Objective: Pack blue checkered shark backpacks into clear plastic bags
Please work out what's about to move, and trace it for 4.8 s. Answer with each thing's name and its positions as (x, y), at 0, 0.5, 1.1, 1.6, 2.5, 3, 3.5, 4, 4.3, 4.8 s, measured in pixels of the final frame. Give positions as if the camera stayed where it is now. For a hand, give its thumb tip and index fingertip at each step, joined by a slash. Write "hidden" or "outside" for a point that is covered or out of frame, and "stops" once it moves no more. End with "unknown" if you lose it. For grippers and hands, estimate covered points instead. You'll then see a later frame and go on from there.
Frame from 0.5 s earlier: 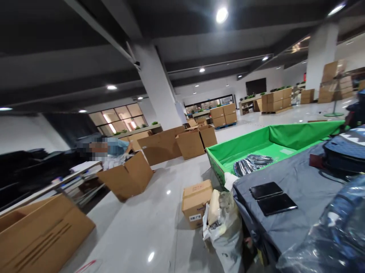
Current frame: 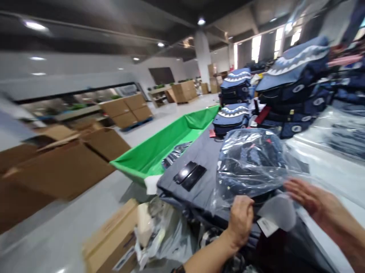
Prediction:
clear plastic bag: (253, 173) (255, 184) (253, 186) (254, 190) (256, 194) (252, 191) (251, 191) (253, 185) (256, 183) (265, 171)
red hang tag with white paper sleeve: (277, 220) (285, 232) (283, 230) (285, 254) (302, 267) (298, 247) (300, 262) outside (301, 267) hidden
left hand: (253, 204)/(258, 202) (259, 221)/(267, 213) (273, 233)/(274, 230) (282, 228)/(273, 225) (294, 241)/(283, 235) (287, 240)/(275, 238) (286, 243)/(280, 241) (293, 271)/(281, 263) (294, 252)/(300, 261) unknown

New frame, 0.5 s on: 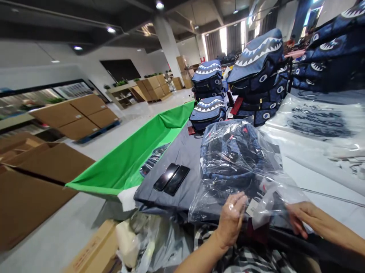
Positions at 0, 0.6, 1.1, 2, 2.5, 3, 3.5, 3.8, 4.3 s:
clear plastic bag: (235, 173) (234, 175) (235, 178) (237, 182) (234, 180) (233, 180) (234, 174) (236, 172) (243, 159)
red hang tag with white paper sleeve: (263, 209) (262, 206) (265, 226) (279, 232) (275, 216) (277, 228) (271, 246) (277, 233) hidden
left hand: (243, 206)/(249, 196) (255, 211)/(255, 208) (261, 207)/(254, 206) (271, 213)/(263, 210) (266, 214)/(257, 215) (266, 216)/(262, 216) (273, 237)/(264, 235) (272, 223)/(277, 228) unknown
right hand: (282, 201)/(291, 225) (266, 191)/(259, 183) (283, 225)/(290, 228) (290, 243)/(275, 251) (278, 220)/(281, 214) (279, 227)/(280, 230) (285, 272)/(275, 251) (289, 186)/(279, 177) (299, 179)/(291, 173)

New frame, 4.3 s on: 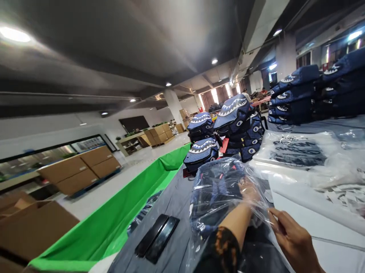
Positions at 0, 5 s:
clear plastic bag: (228, 201) (245, 216)

